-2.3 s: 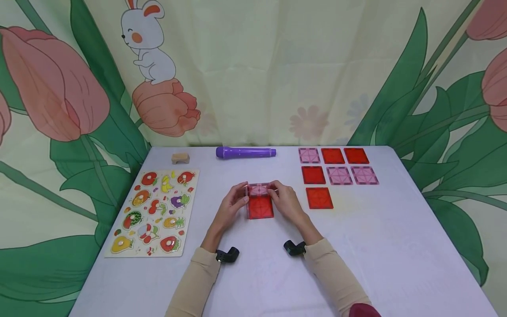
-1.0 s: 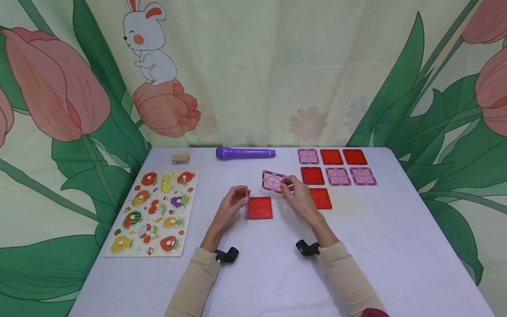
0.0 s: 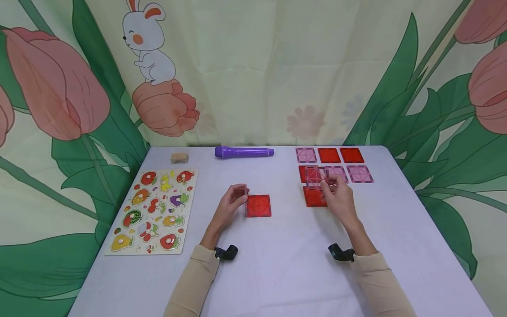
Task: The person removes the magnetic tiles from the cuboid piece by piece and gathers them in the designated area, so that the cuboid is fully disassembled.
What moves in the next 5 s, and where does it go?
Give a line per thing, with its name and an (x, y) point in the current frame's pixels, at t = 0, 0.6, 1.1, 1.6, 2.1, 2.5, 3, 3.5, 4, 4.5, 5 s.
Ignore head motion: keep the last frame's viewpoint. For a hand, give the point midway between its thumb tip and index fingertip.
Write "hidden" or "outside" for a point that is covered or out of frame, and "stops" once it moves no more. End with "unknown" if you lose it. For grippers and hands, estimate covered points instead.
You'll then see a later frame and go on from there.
pink square magnetic tile: (316, 178) (340, 183) (344, 192) (346, 196) stops
right hand: (327, 181) (352, 184) (357, 189) (357, 195) (352, 198) (351, 199) (352, 193) (338, 184) (313, 183) (294, 190) (284, 200)

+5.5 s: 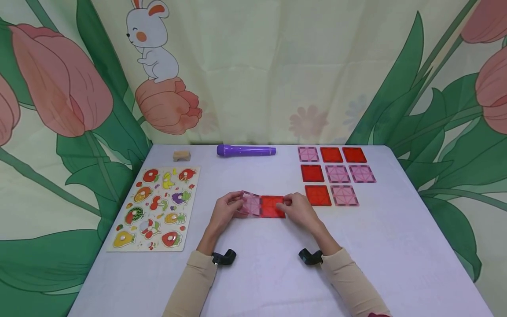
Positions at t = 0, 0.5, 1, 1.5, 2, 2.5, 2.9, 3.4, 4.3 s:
pink square magnetic tile: (250, 204) (251, 204) (251, 203) (252, 204) (252, 203) (252, 204) (258, 207) (274, 211) (293, 218)
red square magnetic tile: (273, 207) (273, 205) (274, 203) (276, 202) (290, 196) (318, 187) (340, 185) (359, 186) (376, 194)
left hand: (246, 198) (246, 200) (247, 199) (247, 199) (247, 198) (245, 198) (251, 202) (268, 207) (287, 214)
right hand: (283, 204) (284, 201) (283, 200) (285, 198) (301, 194) (333, 188) (355, 186) (374, 186) (394, 193)

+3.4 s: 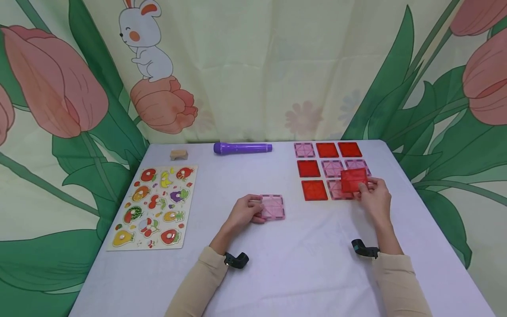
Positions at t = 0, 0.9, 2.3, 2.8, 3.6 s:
pink square magnetic tile: (272, 207) (290, 213) (315, 219) (320, 216) (320, 217)
red square magnetic tile: (354, 180) (371, 187) (367, 189) stops
left hand: (265, 203) (284, 209) (309, 215) (314, 211) (294, 200)
right hand: (369, 180) (389, 186) (377, 191) (377, 191) (380, 186)

